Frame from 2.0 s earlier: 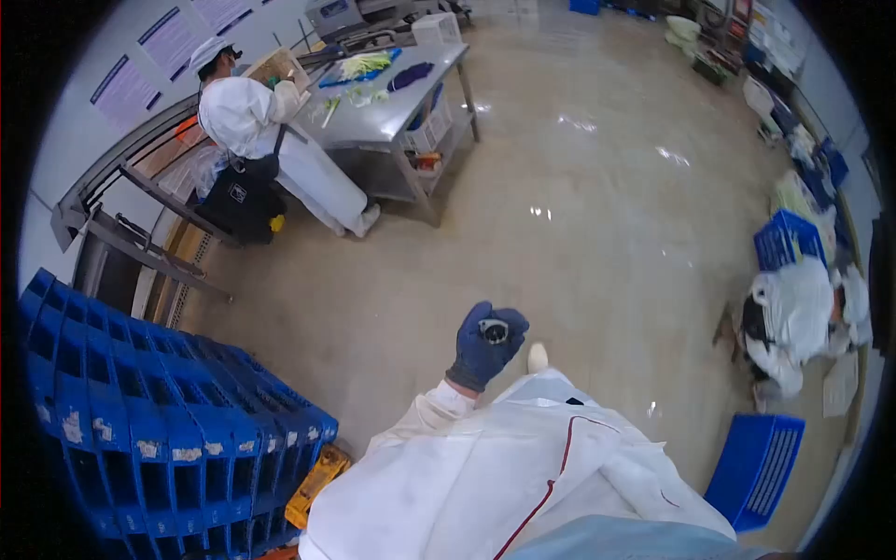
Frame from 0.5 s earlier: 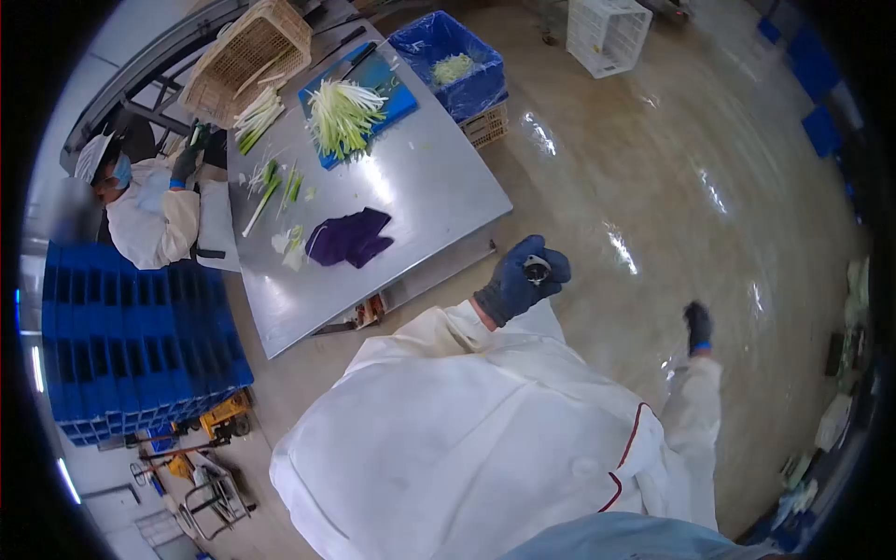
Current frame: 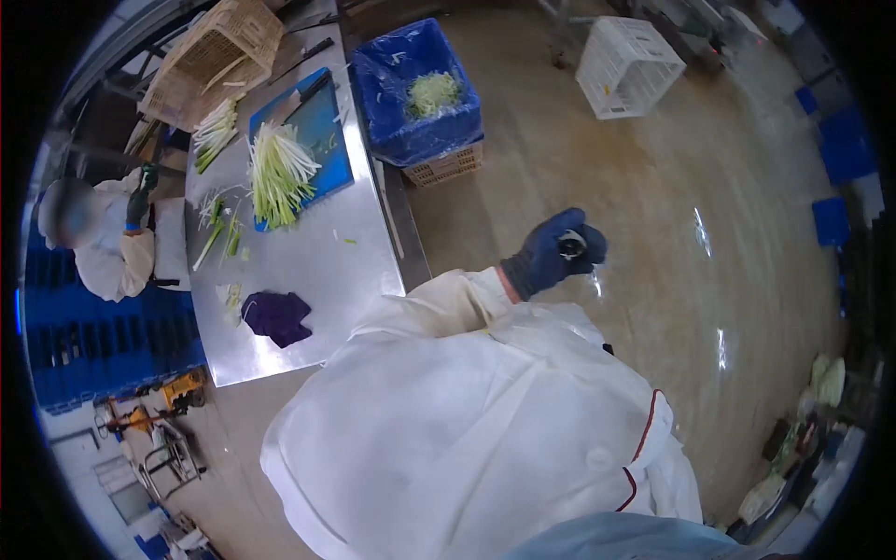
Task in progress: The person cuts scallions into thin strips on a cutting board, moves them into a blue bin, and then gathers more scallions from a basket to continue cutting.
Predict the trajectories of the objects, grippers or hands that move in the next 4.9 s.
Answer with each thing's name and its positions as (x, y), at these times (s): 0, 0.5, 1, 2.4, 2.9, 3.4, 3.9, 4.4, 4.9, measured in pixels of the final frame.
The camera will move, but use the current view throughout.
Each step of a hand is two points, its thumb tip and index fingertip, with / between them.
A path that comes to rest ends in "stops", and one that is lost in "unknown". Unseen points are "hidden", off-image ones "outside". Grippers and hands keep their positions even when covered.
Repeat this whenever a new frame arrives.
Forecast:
small metal scallion shredder: (571, 246) (511, 124) hidden (284, 236) stops
cleaver with black handle: (291, 102) (291, 102) (291, 102) (268, 108) (279, 84) (294, 80) (298, 87) (282, 85) (274, 89)
large bunch of shredded scallions: (280, 174) (280, 174) (280, 174) (282, 168) (281, 170) (287, 142) stops
left hand: (572, 215)/(593, 241) (494, 105)/(519, 109) (349, 160)/(363, 158) (291, 135)/(255, 153) (289, 142)/(260, 148) (299, 119)/(277, 115) (295, 119)/(268, 125) (297, 121)/(261, 131) (285, 122)/(254, 143)
right hand: (611, 360)/(609, 359) (659, 199)/(657, 205) (539, 87)/(534, 90) (315, 87)/(301, 89) (309, 87)/(314, 92) (315, 83)/(314, 82) (318, 87)/(319, 88) (311, 80)/(307, 81) (309, 81)/(309, 84)

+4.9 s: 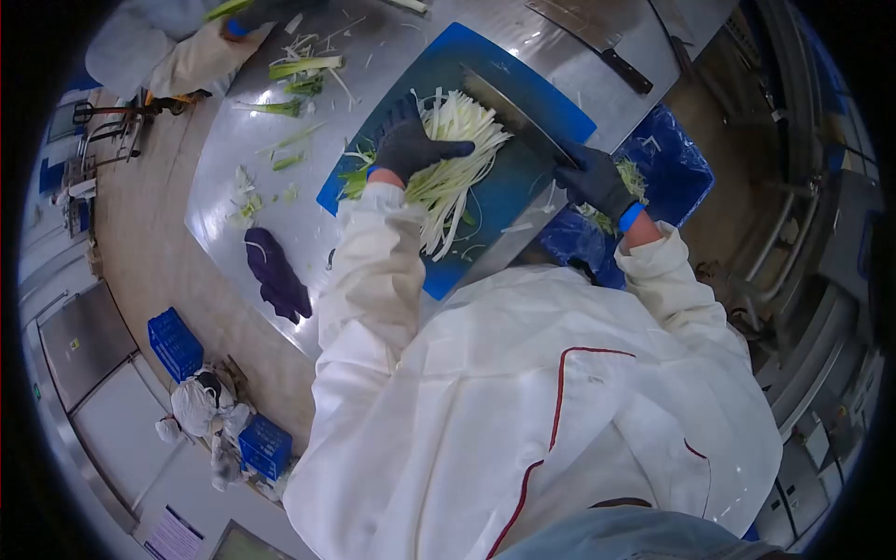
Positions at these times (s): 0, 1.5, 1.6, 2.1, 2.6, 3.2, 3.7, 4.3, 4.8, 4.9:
cleaver with black handle: (515, 113) (450, 134) (446, 131) (427, 113) (433, 111) (469, 127) (442, 173) (416, 143) stops
large bunch of shredded scallions: (434, 161) (414, 168) (413, 167) (410, 163) (414, 162) (436, 172) (423, 172) (421, 168) (429, 168) (433, 167)
left hand: (470, 154)/(414, 96) (475, 157)/(430, 122) (475, 157)/(430, 122) (472, 158)/(430, 119) (470, 153)/(431, 115) (446, 186)/(405, 128) (454, 188)/(408, 139) (453, 185)/(413, 144) (461, 189)/(412, 144) (466, 197)/(415, 148)
right hand: (555, 172)/(555, 149) (522, 186)/(522, 164) (520, 184)/(520, 163) (492, 155)/(501, 153) (488, 159)/(499, 158) (523, 170)/(531, 169) (505, 204)/(513, 200) (472, 179)/(480, 176) (459, 180)/(469, 174) (462, 182)/(470, 174)

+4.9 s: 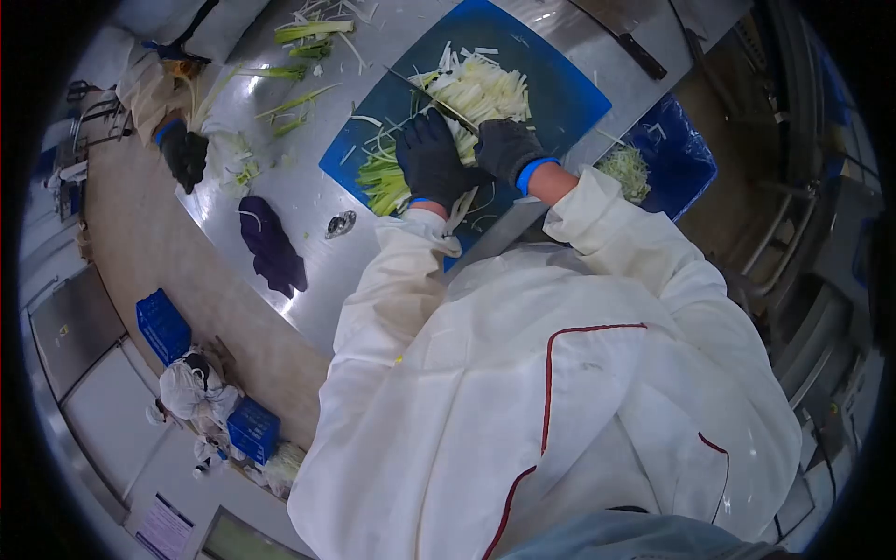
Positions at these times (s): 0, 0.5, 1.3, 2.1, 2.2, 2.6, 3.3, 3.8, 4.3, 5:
cleaver with black handle: (437, 105) (493, 86) (506, 76) (510, 91) (502, 93) (474, 115) (471, 117) (438, 95) (432, 93) (477, 78)
large bunch of shredded scallions: (448, 132) (463, 105) (465, 115) (462, 119) (462, 119) (460, 115) (458, 113) (451, 109) (455, 105) (457, 127)
small bunch of shredded scallions: (200, 115) (200, 115) (200, 115) (363, 113) (366, 126) (369, 147) (366, 147) (360, 143) (366, 136) hidden
left hand: (481, 164)/(431, 111) (484, 117)/(450, 71) (475, 148)/(421, 86) (421, 89)/(384, 68) (443, 100)/(392, 72) (479, 150)/(413, 93) (478, 149)/(416, 98) (473, 150)/(419, 98) (474, 147)/(427, 104) (398, 80)/(395, 77)
right hand: (478, 149)/(485, 142) (522, 139)/(530, 133) (544, 142)/(552, 149) (553, 161)/(560, 161) (550, 162)/(554, 163) (527, 170)/(535, 169) (523, 168)/(530, 164) (481, 134)/(493, 135) (471, 139)/(480, 137) (512, 135)/(518, 140)

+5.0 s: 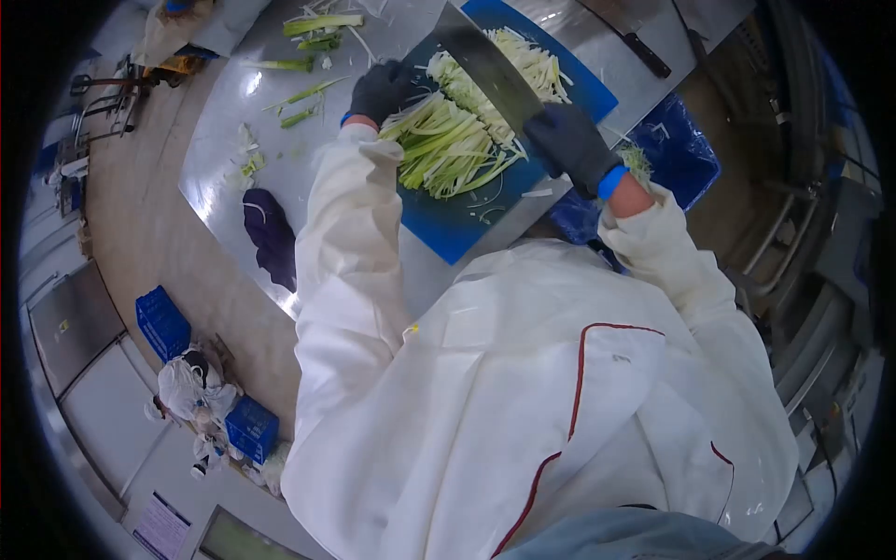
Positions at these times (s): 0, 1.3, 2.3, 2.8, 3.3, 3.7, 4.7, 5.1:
cleaver with black handle: (490, 70) (429, 118) (448, 99) (448, 119) (464, 77) (465, 126) (418, 127) (418, 120)
large bunch of shredded scallions: (469, 118) (448, 115) (467, 110) (466, 107) (470, 96) (481, 101) (468, 101) (469, 101)
left hand: (408, 72)/(405, 70) (419, 128)/(408, 122) (462, 164)/(403, 121) (456, 157)/(401, 117) (467, 156)/(418, 111) (403, 127)/(391, 116) (419, 136)/(407, 137) (376, 133)/(373, 126)
right hand: (524, 126)/(529, 132) (477, 160)/(486, 157) (490, 136)/(497, 124) (489, 162)/(497, 159) (495, 131)/(505, 128) (520, 181)/(527, 181) (469, 175)/(478, 171) (458, 152)/(467, 149)

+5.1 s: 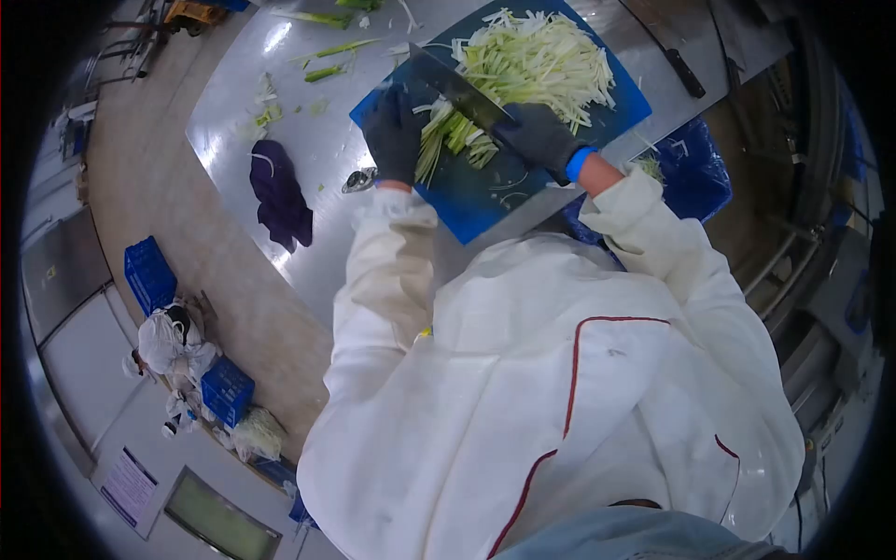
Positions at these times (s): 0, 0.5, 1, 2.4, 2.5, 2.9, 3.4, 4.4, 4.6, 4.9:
cleaver with black handle: (458, 91) (453, 139) (420, 106) (617, 56) (629, 67) (453, 168) (479, 182) (575, 20) (575, 37) (601, 63)
large bunch of shredded scallions: (514, 81) (514, 88) (507, 86) (512, 89) (512, 89) (512, 89) (512, 89) (529, 79) (534, 76) (568, 90)
left hand: (412, 96)/(409, 89) (430, 139)/(419, 125) (415, 142)/(407, 129) (422, 162)/(396, 140) (416, 173)/(388, 154) (409, 184)/(401, 181) (449, 196)/(440, 200) (524, 134)/(476, 77) (545, 131)/(517, 72) (596, 145)/(593, 93)
right hand: (495, 129)/(502, 128) (491, 183)/(499, 176) (457, 147)/(469, 144) (638, 110)/(634, 113) (644, 123)/(639, 126) (517, 206)/(523, 201) (550, 217)/(549, 203) (637, 51)/(628, 38) (637, 59)/(625, 48) (660, 93)/(647, 74)

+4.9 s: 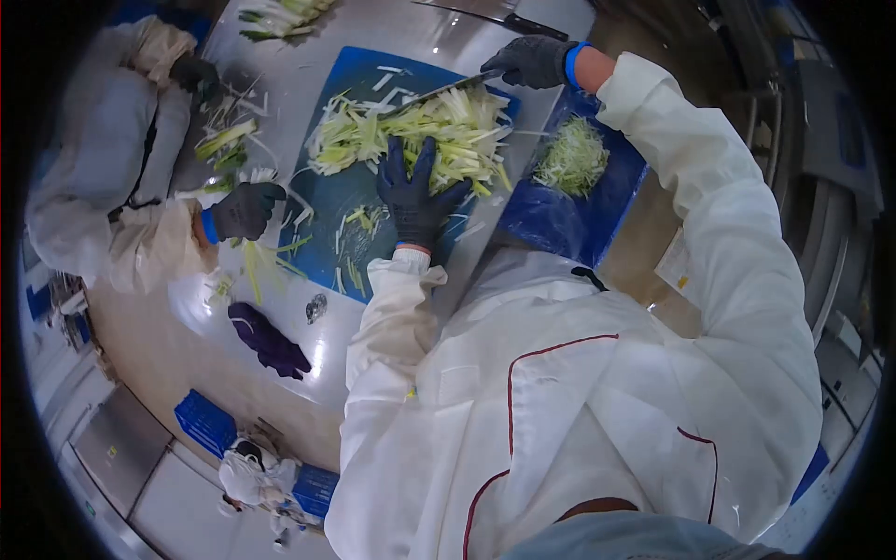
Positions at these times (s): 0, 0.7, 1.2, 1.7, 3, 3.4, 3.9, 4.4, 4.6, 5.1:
cleaver with black handle: (437, 92) (616, 114) (385, 60) (379, 104) (458, 99) (413, 101) (411, 98) (413, 98) stops
large bunch of shredded scallions: (427, 137) (594, 164) (534, 183) (534, 183) (534, 183) (534, 183) hidden hidden hidden hidden
left hand: (469, 185)/(433, 142) (583, 206)/(575, 167) (361, 224)/(334, 213) (330, 168)/(304, 160) (423, 249)/(391, 216) (312, 191)/(291, 180) (205, 113)/(198, 110) (231, 99)/(225, 97) (211, 113)/(201, 112) (169, 129)/(151, 132)
right hand: (510, 79)/(488, 68) (662, 140)/(653, 122) (447, 52)/(433, 43) (428, 64)/(404, 64) (507, 130)/(509, 135) (446, 129)/(449, 133) stops

